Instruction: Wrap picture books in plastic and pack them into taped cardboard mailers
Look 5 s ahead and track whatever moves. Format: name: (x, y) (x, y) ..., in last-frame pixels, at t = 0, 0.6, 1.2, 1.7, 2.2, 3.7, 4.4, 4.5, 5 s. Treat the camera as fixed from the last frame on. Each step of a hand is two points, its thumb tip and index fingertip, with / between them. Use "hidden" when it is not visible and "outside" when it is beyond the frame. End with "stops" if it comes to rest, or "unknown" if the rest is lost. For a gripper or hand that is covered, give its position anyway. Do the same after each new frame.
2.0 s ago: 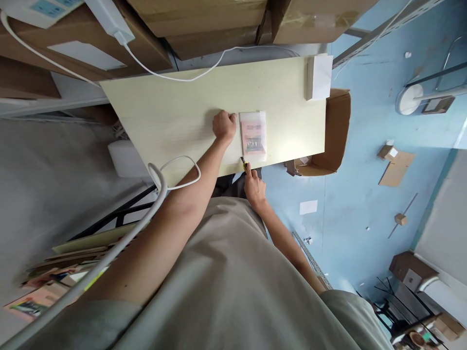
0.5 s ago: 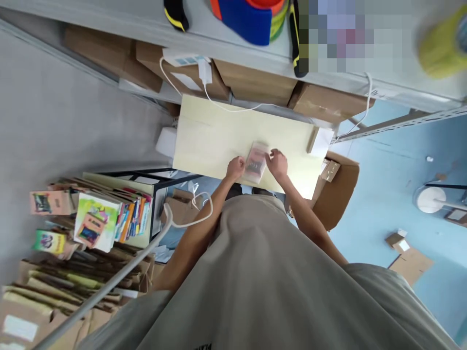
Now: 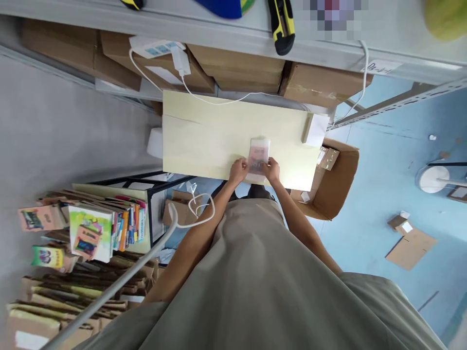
pink picture book in translucent plastic wrap: (258, 159) (228, 142) (174, 123) (177, 115) stops
brown cardboard mailer box with white labels: hidden hidden hidden hidden hidden outside outside outside (89, 196)
small brown cardboard scrap: hidden hidden hidden hidden hidden outside outside outside (125, 263)
left hand: (249, 164)/(248, 163) (218, 143)/(222, 143) (163, 129)/(165, 122) (167, 122)/(167, 118) (148, 128)/(148, 122) (89, 344)/(92, 344) outside outside (110, 240)/(117, 228)
right hand: (261, 162)/(263, 163) (229, 145)/(238, 140) (166, 122)/(185, 139) (187, 118)/(186, 123) (176, 122)/(182, 121) (80, 322)/(89, 313) outside outside/(24, 339) (143, 241)/(171, 222)

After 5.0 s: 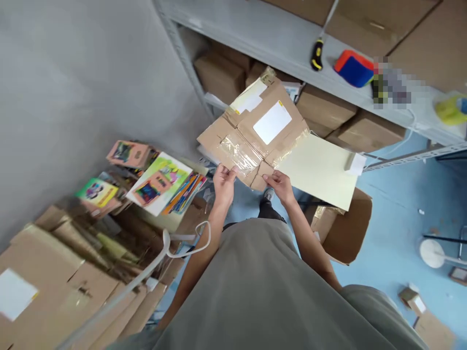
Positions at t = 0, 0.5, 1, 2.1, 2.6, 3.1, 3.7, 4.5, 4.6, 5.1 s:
brown cardboard mailer box with white labels: (255, 128) (301, 109) (311, 126) (302, 155) (309, 154) (316, 140) (305, 151) (312, 148) (311, 150) (309, 150)
small brown cardboard scrap: (262, 177) (315, 159) (408, 172) hidden hidden hidden hidden hidden hidden hidden
left hand: (237, 166)/(232, 165) (281, 127)/(271, 132) (290, 128)/(283, 127) (287, 141)/(289, 143) (296, 151)/(298, 140) (306, 135)/(308, 126) (297, 132)/(295, 127) unknown
right hand: (261, 175)/(268, 177) (309, 161)/(309, 169) (360, 159)/(348, 160) (321, 163)/(319, 157) (339, 148)/(324, 151) (337, 140)/(326, 143) (310, 162)/(317, 156) (327, 144)/(335, 136) (330, 145)/(333, 139) (328, 149)/(319, 152)

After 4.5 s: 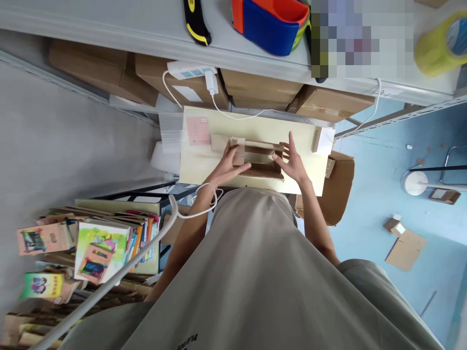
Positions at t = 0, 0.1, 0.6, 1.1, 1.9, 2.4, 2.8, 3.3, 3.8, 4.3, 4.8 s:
orange and blue tape dispenser: (271, 23) (271, 23) (271, 23) (271, 23) (271, 23) (261, 21) (252, 45) (263, 152) (266, 164) (267, 170) (267, 173)
right hand: (272, 155)/(286, 130) (275, 156)/(283, 135) (277, 155)/(273, 152) (271, 145)/(277, 147) (273, 157)/(277, 159) (265, 46)/(270, 23) (244, 65)/(255, 62) (254, 166)/(254, 160) (260, 177)/(269, 168) (266, 182)/(272, 169) (262, 179)/(275, 175)

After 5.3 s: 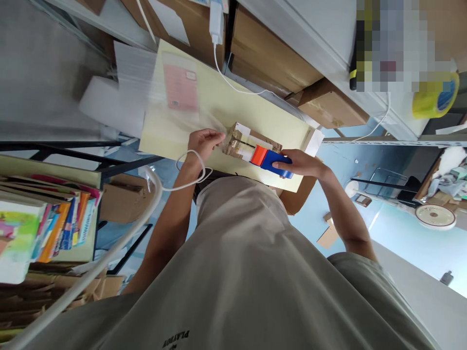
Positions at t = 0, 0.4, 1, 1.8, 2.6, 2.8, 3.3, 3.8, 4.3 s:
brown cardboard mailer box with white labels: (249, 145) (249, 145) (251, 152) (255, 152) (260, 153) (275, 165) (275, 165) (257, 150) (258, 156)
orange and blue tape dispenser: (271, 161) (262, 152) (262, 153) (301, 169) (297, 156) (309, 130) outside (341, 4) (341, 4)
left hand: (225, 134)/(221, 137) (222, 131)/(221, 133) (245, 128)/(246, 124) (243, 130)/(243, 130) (250, 132)/(252, 125) (295, 134)/(297, 132) (304, 72)/(337, 5) (237, 141)/(233, 134) (235, 140)/(236, 140)
right hand: (267, 164)/(276, 166) (256, 154)/(265, 157) (257, 157)/(262, 156) (290, 171)/(299, 174) (291, 160)/(294, 162) (301, 139)/(306, 135) (329, 0)/outside (266, 148)/(278, 141) (276, 159)/(273, 152)

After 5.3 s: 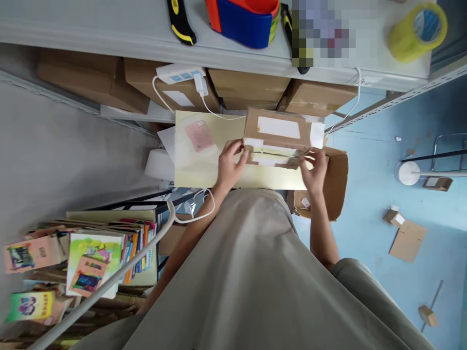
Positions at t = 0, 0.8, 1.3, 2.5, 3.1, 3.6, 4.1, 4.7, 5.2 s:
pink picture book in translucent plastic wrap: (199, 135) (199, 135) (199, 135) (199, 135) (199, 135) (190, 132) (192, 135) (188, 131) (259, 120)
brown cardboard mailer box with white labels: (277, 139) (255, 145) (254, 149) (254, 153) (253, 145) (257, 152) (257, 152) (257, 152) (252, 150)
right hand: (300, 157)/(304, 150) (278, 151)/(278, 148) (272, 151)/(276, 154) (271, 141)/(269, 138) (269, 129)/(265, 121) (199, 141)/(199, 138) (202, 141)/(210, 137) (193, 146)/(196, 142) (274, 134)/(269, 124)

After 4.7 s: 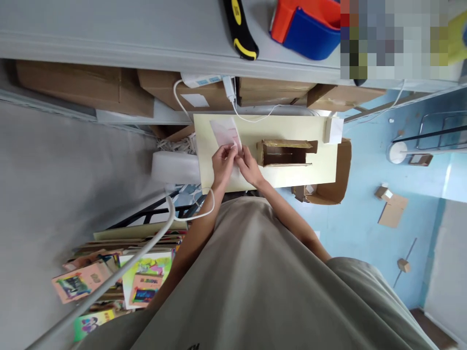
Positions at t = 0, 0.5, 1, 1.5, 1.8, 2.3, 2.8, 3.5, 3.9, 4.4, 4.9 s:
pink picture book in translucent plastic wrap: (228, 141) (315, 133) (275, 152) (272, 150) (278, 149) (278, 149) hidden hidden hidden hidden hidden
brown cardboard mailer box with white labels: (285, 153) (283, 152) (280, 153) (277, 148) (278, 143) (278, 150) (278, 149) (288, 151) stops
orange and blue tape dispenser: (308, 27) (308, 27) (308, 27) (308, 27) (308, 27) (308, 27) (308, 27) (298, 17) (289, 138) (287, 151) (288, 170)
left hand: (235, 144)/(236, 148) (276, 160)/(279, 152) (275, 174)/(280, 170) (279, 173)/(280, 166) (275, 164)/(277, 164) (267, 157)/(266, 148) (262, 155)/(267, 152) (293, 97)/(298, 77) (279, 159)/(280, 158) (284, 164)/(277, 161) (283, 159)/(278, 155)
right hand: (233, 155)/(233, 150) (329, 145)/(318, 133) (290, 152)/(280, 152) (285, 142)/(278, 140) (296, 128)/(292, 121) (295, 137)/(292, 139) (297, 153)/(292, 148) (293, 30)/(295, 21) (291, 149)/(283, 147) (289, 160)/(283, 161) (291, 179)/(291, 175)

